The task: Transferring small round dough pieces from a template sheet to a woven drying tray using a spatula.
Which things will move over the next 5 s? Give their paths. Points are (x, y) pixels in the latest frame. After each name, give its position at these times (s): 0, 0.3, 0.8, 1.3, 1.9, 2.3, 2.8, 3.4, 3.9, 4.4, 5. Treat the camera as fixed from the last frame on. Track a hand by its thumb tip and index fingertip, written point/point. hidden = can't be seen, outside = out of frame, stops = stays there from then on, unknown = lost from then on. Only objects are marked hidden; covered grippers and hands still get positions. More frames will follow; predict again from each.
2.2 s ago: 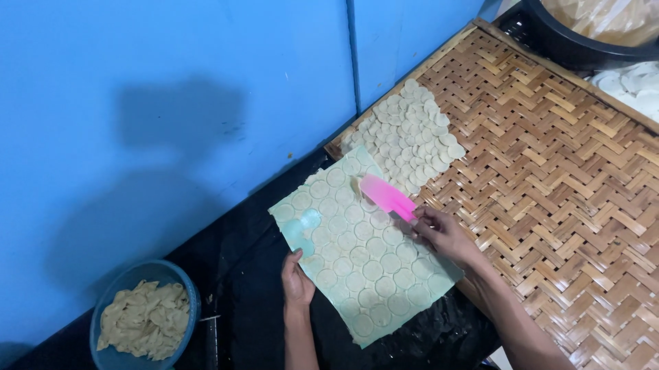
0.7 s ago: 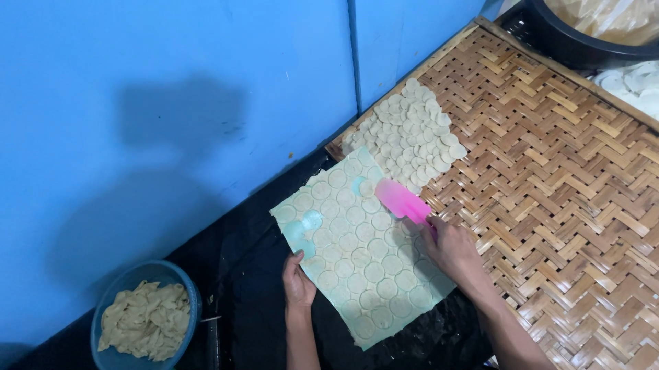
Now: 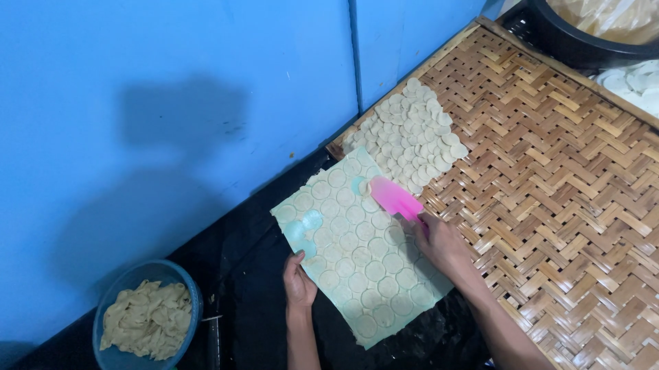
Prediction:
pink spatula: (398, 199) (393, 200) (400, 201) (391, 202) (409, 190) (482, 148) (489, 139) (390, 197) (381, 193) (388, 195) (380, 196)
round dough piece: (366, 188) (364, 186) (366, 187) (361, 186) (384, 169) (455, 128) stops
right hand: (415, 224)/(418, 225) (411, 223)/(410, 223) (417, 224)/(418, 224) (408, 227)/(406, 234) (430, 218)/(416, 222) (487, 173)/(495, 174) (498, 161)/(507, 160) (411, 221)/(415, 213) (408, 211)/(407, 203) (412, 214)/(414, 204) (410, 214)/(406, 203)

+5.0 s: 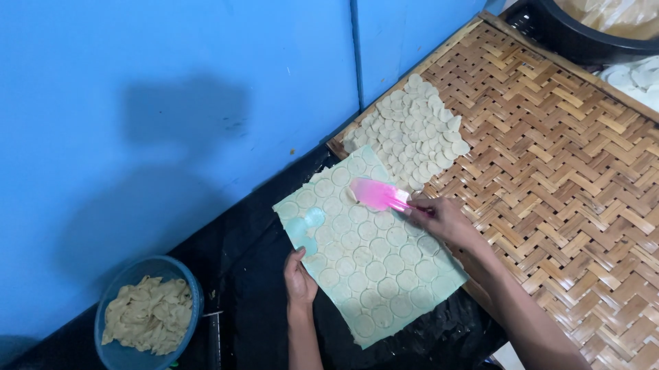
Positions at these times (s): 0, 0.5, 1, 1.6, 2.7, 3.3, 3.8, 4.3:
pink spatula: (382, 195) (392, 192) (378, 200) (458, 160) (437, 186) (430, 189) stops
round dough piece: (349, 194) (349, 194) (346, 196) (431, 140) (465, 128) stops
right hand: (412, 214)/(408, 203) (416, 210)/(417, 199) (404, 218)/(401, 216) (475, 186)/(477, 179) (460, 215)/(462, 202) (454, 214)/(455, 203) (456, 212)/(456, 203) (458, 208)/(457, 201)

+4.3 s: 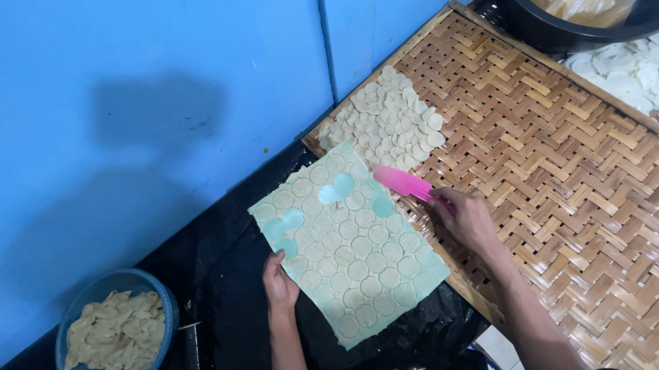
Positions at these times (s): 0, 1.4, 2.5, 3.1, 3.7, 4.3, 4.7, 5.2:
pink spatula: (406, 183) (403, 185) (406, 183) (398, 191) (469, 146) (456, 145) (401, 181) (402, 184)
round dough piece: (371, 189) (371, 189) (371, 191) (369, 192) (438, 129) (430, 118) hidden hidden
right hand: (432, 201)/(432, 194) (432, 204)/(429, 199) (438, 203)/(433, 197) (427, 208)/(425, 201) (482, 172)/(486, 166) (474, 178)/(477, 171) (425, 206)/(425, 197) (424, 209)/(428, 200)

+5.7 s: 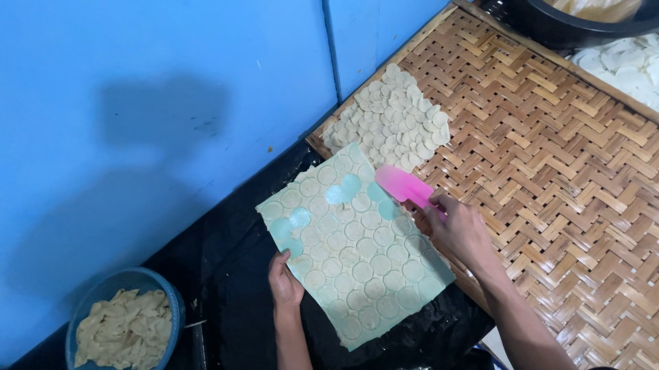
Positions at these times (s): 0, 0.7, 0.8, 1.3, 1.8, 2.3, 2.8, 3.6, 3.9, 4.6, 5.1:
pink spatula: (407, 188) (398, 185) (396, 185) (399, 185) (390, 184) (403, 181) (389, 182) (401, 190) (390, 188) (416, 174) (354, 156)
right hand: (428, 209)/(432, 203) (417, 206)/(424, 204) (415, 205)/(420, 201) (419, 208)/(424, 204) (413, 209)/(408, 207) (425, 209)/(431, 199) (410, 205)/(412, 198) (421, 214)/(426, 208) (407, 211)/(410, 207) (415, 206)/(423, 208) (366, 186)/(378, 176)

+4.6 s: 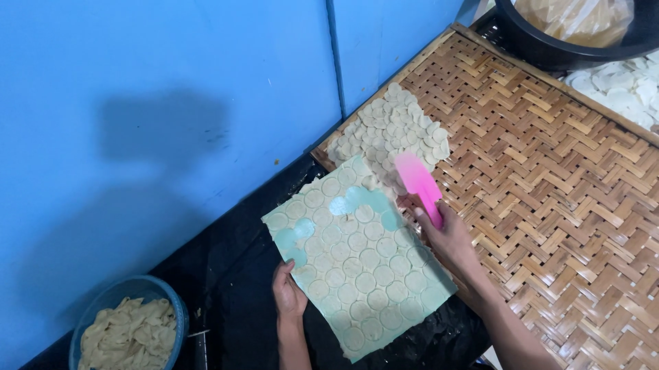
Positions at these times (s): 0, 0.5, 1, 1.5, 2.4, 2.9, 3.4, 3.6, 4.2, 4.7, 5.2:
pink spatula: (419, 182) (358, 164) (366, 177) (440, 136) (401, 136) (463, 107) (451, 101) (450, 103) (461, 113) (394, 186) (389, 189)
round dough piece: hidden hidden hidden hidden hidden (461, 148) (453, 136) (451, 137) (454, 144) stops
right hand: (418, 214)/(426, 216) (370, 194)/(382, 184) (386, 205)/(392, 192) (433, 181)/(435, 183) (409, 171)/(412, 169) (468, 145)/(472, 145) (455, 136)/(463, 134) (455, 136)/(464, 134) (468, 146)/(472, 140) (416, 216)/(414, 208) (410, 219)/(410, 210)

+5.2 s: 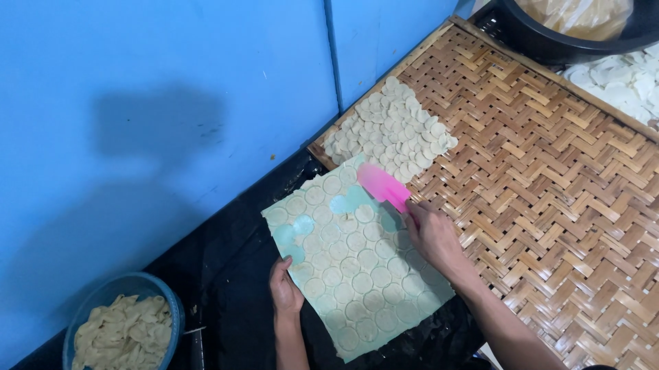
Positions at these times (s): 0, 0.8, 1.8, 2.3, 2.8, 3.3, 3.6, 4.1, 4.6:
pink spatula: (386, 187) (381, 188) (387, 187) (463, 150) (483, 137) (475, 138) (377, 188) (369, 189) (370, 189)
round dough piece: (349, 177) (353, 176) (357, 173) (437, 128) (452, 124) (444, 129) stops
right hand: (407, 217)/(407, 208) (404, 213)/(402, 204) (416, 213)/(404, 206) (477, 180)/(481, 171) (497, 158)/(501, 153) (495, 168)/(497, 159) (403, 218)/(403, 204) (393, 216)/(395, 205) (395, 217)/(395, 205)

